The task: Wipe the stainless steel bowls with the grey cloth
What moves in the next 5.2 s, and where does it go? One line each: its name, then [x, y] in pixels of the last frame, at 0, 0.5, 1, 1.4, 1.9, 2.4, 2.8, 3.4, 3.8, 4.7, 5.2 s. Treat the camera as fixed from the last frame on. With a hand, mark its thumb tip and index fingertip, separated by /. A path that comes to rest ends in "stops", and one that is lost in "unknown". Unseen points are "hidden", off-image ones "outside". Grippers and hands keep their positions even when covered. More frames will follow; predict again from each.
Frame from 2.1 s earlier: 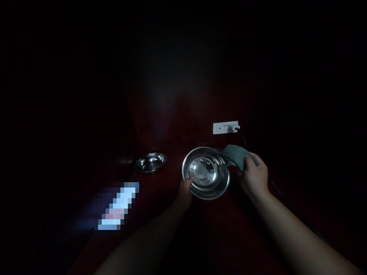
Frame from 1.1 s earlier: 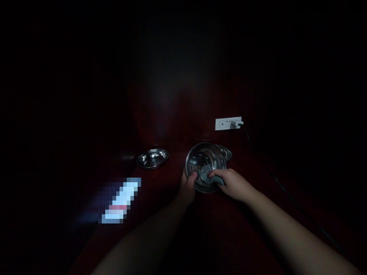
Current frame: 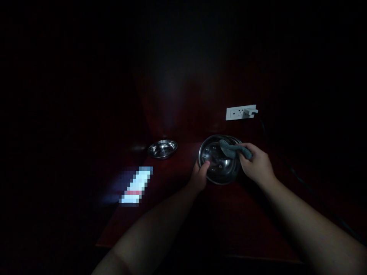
large stainless steel bowl: [220, 160] [219, 159] [217, 159] [216, 158] [215, 157] [215, 158] [219, 156] [218, 159] [218, 158] [221, 161] [227, 162]
grey cloth: [233, 150] [225, 158] [226, 159] [223, 157] [223, 158] [227, 158] [227, 166] [244, 140] [218, 171] [228, 156] [219, 160]
left hand: [208, 160]/[209, 156] [208, 160]/[209, 156] [207, 159]/[207, 154] [206, 158]/[205, 154] [205, 157]/[204, 154] [205, 157]/[205, 154] [211, 162]/[209, 156] [210, 160]/[207, 156] [206, 158]/[207, 156] [212, 161]/[213, 158] [221, 170]/[220, 158]
right hand: [238, 154]/[233, 148] [228, 158]/[225, 156] [231, 154]/[230, 147] [231, 163]/[228, 152] [228, 169]/[224, 156] [233, 156]/[231, 156] [234, 153]/[229, 152] [246, 150]/[241, 142] [219, 181]/[207, 172] [224, 168]/[219, 155] [220, 173]/[210, 166]

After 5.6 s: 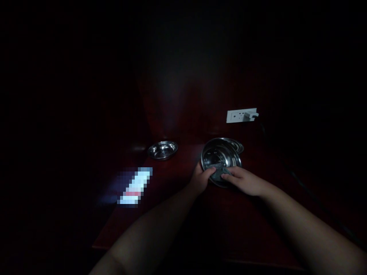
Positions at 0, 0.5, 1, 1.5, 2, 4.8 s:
grey cloth: [219, 173] [217, 169] [219, 159] [223, 155] [221, 159] [220, 174]
left hand: [215, 168]/[212, 158] [215, 166]/[216, 161] [218, 172]/[218, 162] [219, 177]/[218, 163] [216, 173]/[211, 160] [211, 163]/[210, 158]
right hand: [220, 175]/[219, 182] [220, 173]/[217, 177] [222, 170]/[212, 162] [229, 166]/[219, 157] [225, 168]/[217, 164] [221, 187]/[215, 178]

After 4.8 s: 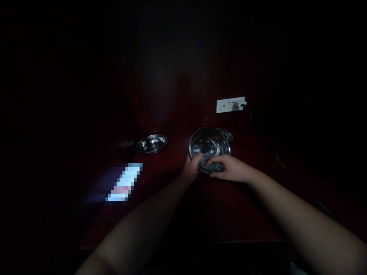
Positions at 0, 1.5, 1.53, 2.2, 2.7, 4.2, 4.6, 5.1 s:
grey cloth: [210, 163] [229, 144] [231, 141] [210, 165] [213, 164] [213, 158] [215, 151] [213, 157]
left hand: [202, 153]/[200, 149] [207, 157]/[205, 150] [207, 157]/[205, 150] [200, 152]/[202, 150] [203, 154]/[203, 150] [204, 153]/[203, 148] [208, 159]/[208, 152] [205, 158]/[203, 151]
right hand: [211, 176]/[205, 168] [238, 136]/[237, 133] [240, 135]/[239, 132] [209, 172]/[200, 167] [217, 169]/[214, 170] [217, 164]/[206, 160] [222, 161]/[209, 151] [219, 162]/[213, 161]

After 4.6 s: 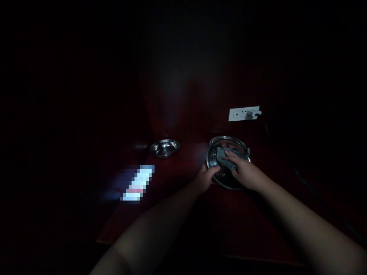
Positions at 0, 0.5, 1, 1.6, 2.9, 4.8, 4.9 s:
grey cloth: [227, 159] [225, 166] [223, 174] [222, 168] [222, 163] hidden [226, 181]
left hand: [220, 167]/[219, 159] [217, 165]/[214, 158] [212, 159]/[214, 157] [215, 159]/[222, 162] [217, 162]/[220, 159] [217, 170]/[220, 164] [217, 170]/[220, 164]
right hand: [234, 170]/[221, 159] [231, 171]/[225, 170] [225, 179]/[217, 178] [223, 179]/[213, 172] [227, 176]/[216, 167] unknown

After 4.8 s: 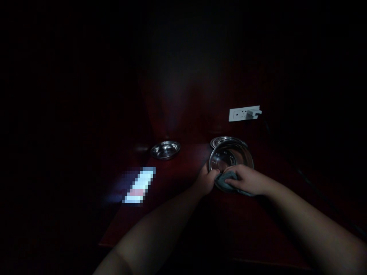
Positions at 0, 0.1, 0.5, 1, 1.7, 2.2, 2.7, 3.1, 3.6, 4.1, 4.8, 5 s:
grey cloth: hidden [228, 181] [225, 175] [227, 161] [228, 169] [230, 182] [247, 155] [225, 165] [228, 176] [233, 159] [276, 136] [252, 143]
left hand: [219, 171]/[222, 164] [219, 171]/[222, 164] [217, 169]/[220, 162] [218, 168]/[220, 164] [220, 170]/[221, 163] [221, 169]/[223, 164] [220, 165]/[225, 163] [218, 163]/[224, 160] [218, 162]/[222, 164] [215, 164]/[218, 165] stops

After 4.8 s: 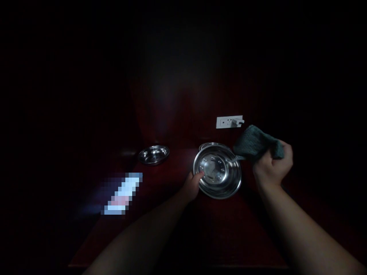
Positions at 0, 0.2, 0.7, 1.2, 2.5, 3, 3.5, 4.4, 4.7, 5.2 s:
grey cloth: [255, 144] [235, 150] [228, 158] [227, 164] stops
left hand: [203, 171]/[206, 168] [201, 170]/[203, 167] [201, 169]/[202, 167] [203, 173]/[201, 160] unknown
right hand: [270, 146]/[270, 141] [244, 150]/[239, 147] [230, 152]/[226, 151] [228, 156]/[231, 159] [226, 160]/[228, 160] [225, 158]/[229, 158] [226, 156]/[229, 161] [225, 157]/[231, 160] stops

